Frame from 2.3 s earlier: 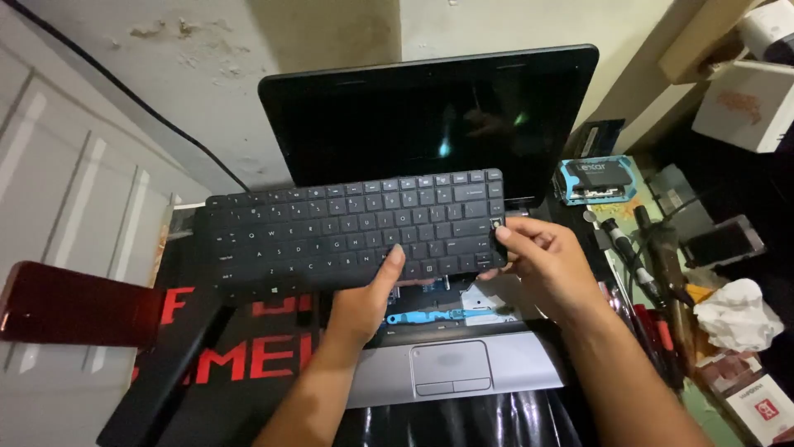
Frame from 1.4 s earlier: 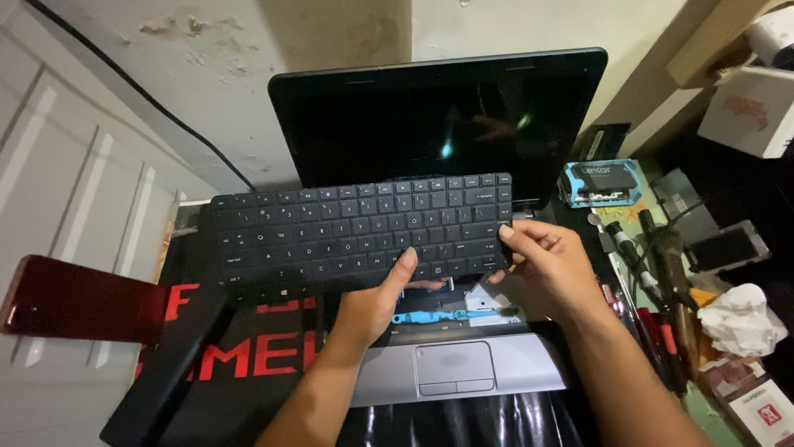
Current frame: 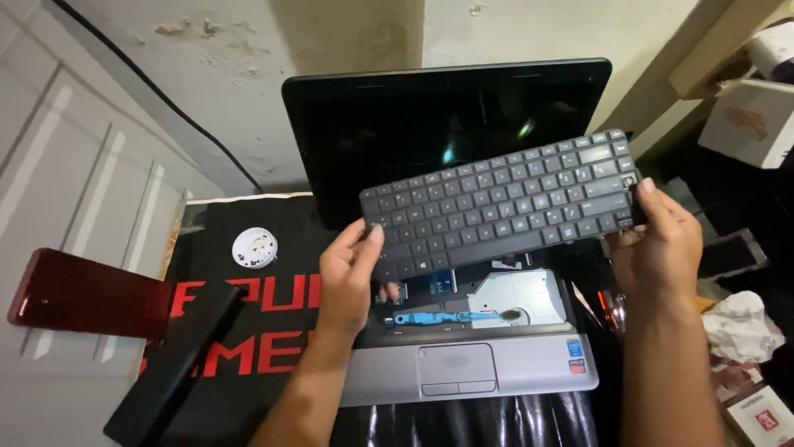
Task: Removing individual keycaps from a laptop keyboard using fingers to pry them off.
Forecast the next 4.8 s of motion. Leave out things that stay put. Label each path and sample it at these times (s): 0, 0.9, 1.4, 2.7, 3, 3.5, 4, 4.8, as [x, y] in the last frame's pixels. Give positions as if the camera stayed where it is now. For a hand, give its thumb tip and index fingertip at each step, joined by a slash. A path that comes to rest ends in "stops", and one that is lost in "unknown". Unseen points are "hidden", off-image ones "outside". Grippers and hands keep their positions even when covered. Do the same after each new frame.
black laptop keyboard: [499, 206] [498, 203] [485, 199] [490, 213] [486, 213] [482, 214] [470, 228] [464, 250]
left hand: [380, 233]/[395, 224] [390, 243]/[383, 201] [393, 248]/[364, 199] [395, 243]/[379, 211] [391, 242]/[376, 208] [391, 242]/[374, 208] [398, 248]/[376, 213] [392, 265]/[360, 244]
right hand: [641, 184]/[623, 181] [639, 182]/[617, 180] [625, 184]/[607, 206] [626, 203]/[613, 165] [616, 206]/[606, 167] [612, 208]/[604, 169] [581, 205]/[582, 203] [549, 236]/[564, 237]

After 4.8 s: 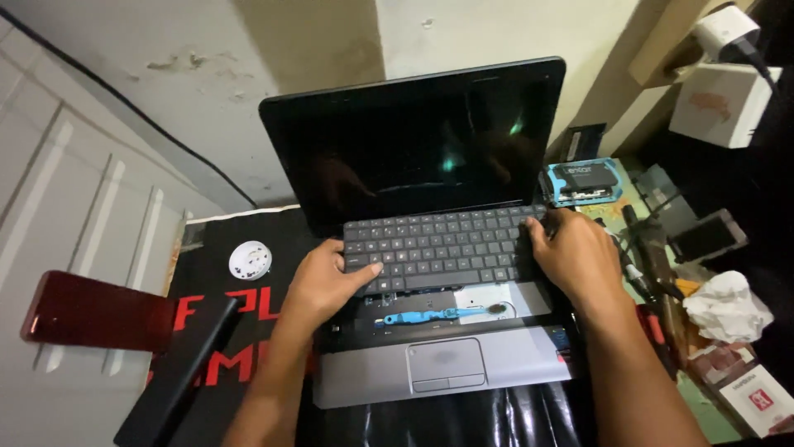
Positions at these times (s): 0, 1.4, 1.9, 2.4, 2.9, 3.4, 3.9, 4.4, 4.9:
black laptop keyboard: [447, 250] [434, 257] [433, 257] [432, 256] [432, 255] [432, 255] [437, 252] [449, 248] [440, 255]
left hand: [377, 269]/[348, 251] [370, 289]/[361, 305] [369, 283]/[364, 303] [367, 284]/[363, 303] [366, 285]/[363, 304] [366, 282]/[364, 302] [343, 345]/[371, 360] unknown
right hand: [528, 231]/[545, 231] [401, 306]/[406, 304] [402, 306]/[406, 304] [402, 305]/[405, 303] [423, 282]/[425, 284] [409, 300]/[412, 299] [430, 266]/[427, 252] [435, 264]/[431, 249] [501, 232]/[502, 209]

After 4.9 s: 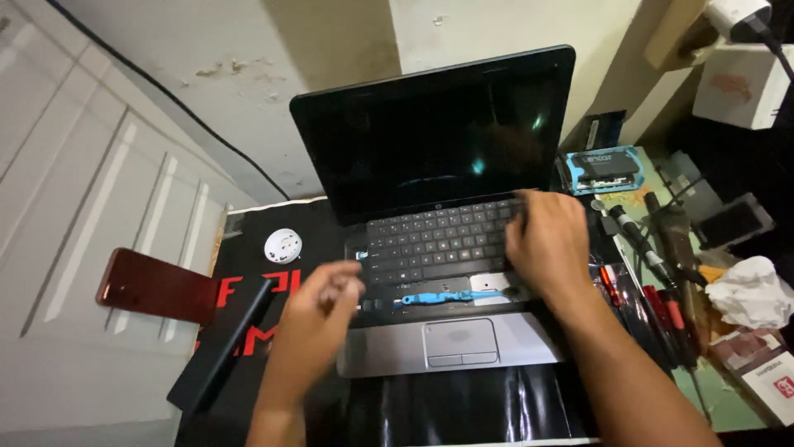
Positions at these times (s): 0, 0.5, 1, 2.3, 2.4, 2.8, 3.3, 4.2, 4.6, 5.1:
black laptop keyboard: [457, 242] [463, 243] [457, 249] [447, 249] [448, 252] [451, 242] [470, 247] stops
left hand: [354, 291]/[362, 272] [366, 263]/[357, 251] [369, 238]/[384, 250] [363, 246]/[379, 264] [363, 247]/[380, 261] [370, 253]/[380, 264] [373, 255]/[382, 269] [376, 256]/[384, 268] [378, 257]/[387, 264] [380, 255]/[390, 264]
right hand: [516, 219]/[517, 197] [542, 222]/[557, 193] [545, 214]/[562, 196] [393, 275]/[389, 272] [392, 276]/[389, 273] [392, 277]/[392, 270] [398, 279]/[404, 274] [403, 273]/[407, 275] [401, 277]/[406, 275] [403, 277]/[412, 271]

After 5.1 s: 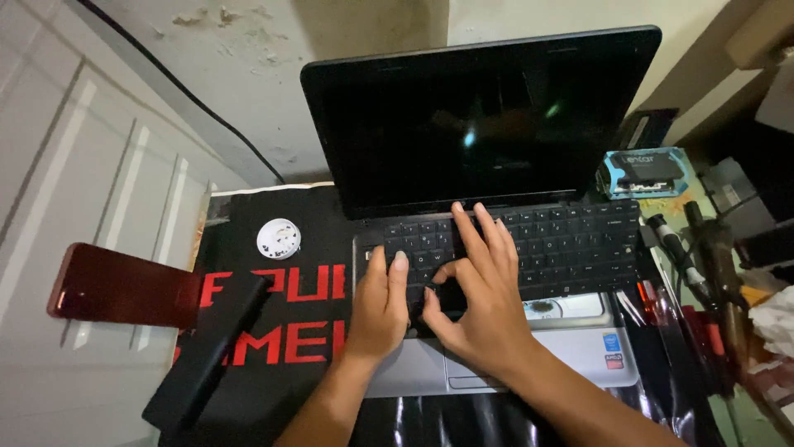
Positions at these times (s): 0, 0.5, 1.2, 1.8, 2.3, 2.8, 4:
left hand: [399, 259]/[408, 268] [401, 258]/[411, 264] [399, 257]/[410, 263] [402, 258]/[408, 266] [406, 262]/[410, 267] [410, 267]/[410, 276] [415, 269]/[410, 281]
right hand: [429, 289]/[441, 285] [431, 291]/[442, 283] [432, 284]/[436, 286] [432, 285]/[436, 286] [435, 290]/[440, 288] [435, 293]/[445, 288] [436, 292]/[448, 300]

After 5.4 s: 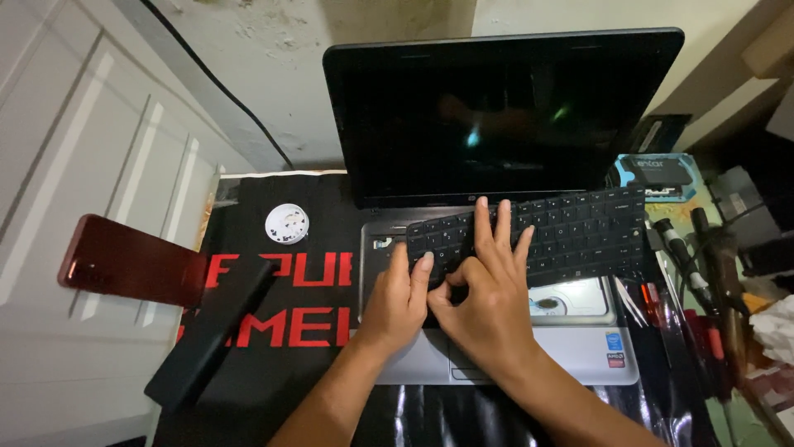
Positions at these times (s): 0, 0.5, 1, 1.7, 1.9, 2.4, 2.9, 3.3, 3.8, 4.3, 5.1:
black laptop keyboard: [526, 246] [527, 244] [523, 232] [523, 236] [524, 234] [524, 235] [515, 235] [514, 236] [513, 237] [503, 241] [496, 229]
small black keycap: hidden hidden hidden hidden hidden hidden [442, 275] [446, 272] [447, 272] [507, 241] hidden
left hand: [428, 262]/[421, 267] [425, 262]/[421, 265] [425, 269]/[421, 277] [430, 267]/[418, 278] [430, 266]/[416, 277] [429, 266]/[418, 275] [418, 253]/[412, 268] [410, 248]/[418, 259] [420, 248]/[422, 257] [394, 242]/[406, 255] [361, 232]/[380, 235]
right hand: [447, 276]/[458, 289] [446, 279]/[457, 283] [450, 283]/[469, 305] [457, 286]/[463, 301] [457, 287]/[462, 302] [456, 289]/[463, 303] [450, 290]/[463, 279] [458, 281]/[451, 267] [457, 278]/[455, 271] [509, 253]/[512, 243] [623, 209]/[618, 201]

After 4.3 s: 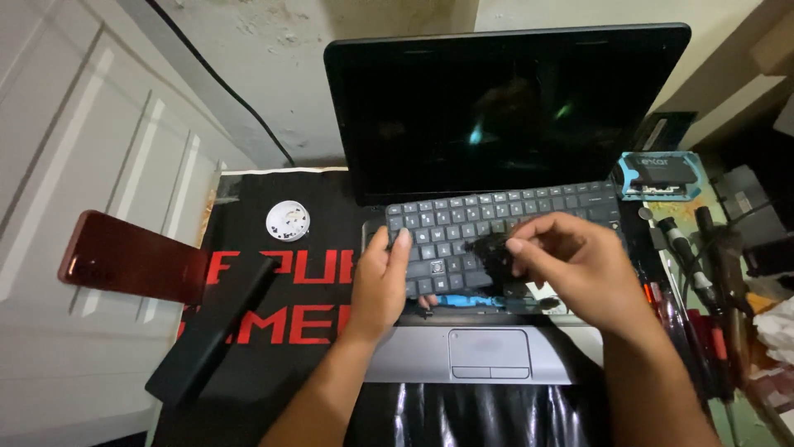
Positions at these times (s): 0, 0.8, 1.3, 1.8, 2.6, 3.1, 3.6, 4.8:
black laptop keyboard: [504, 240] [497, 228] [495, 214] [498, 219] [497, 219] [466, 217] [454, 222] [467, 235]
left hand: [395, 240]/[406, 253] [361, 230]/[380, 233] [346, 226]/[367, 227] [347, 229]/[368, 229] [394, 253]/[407, 228] [395, 248]/[373, 215] [403, 256]/[423, 239] [437, 278]/[440, 267]
right hand: [510, 252]/[514, 242] [626, 209]/[621, 200] [567, 270]/[567, 248] [575, 244]/[571, 242] [626, 179]/[605, 196] [595, 189]/[586, 213] [579, 191]/[566, 202] [462, 284]/[428, 255]

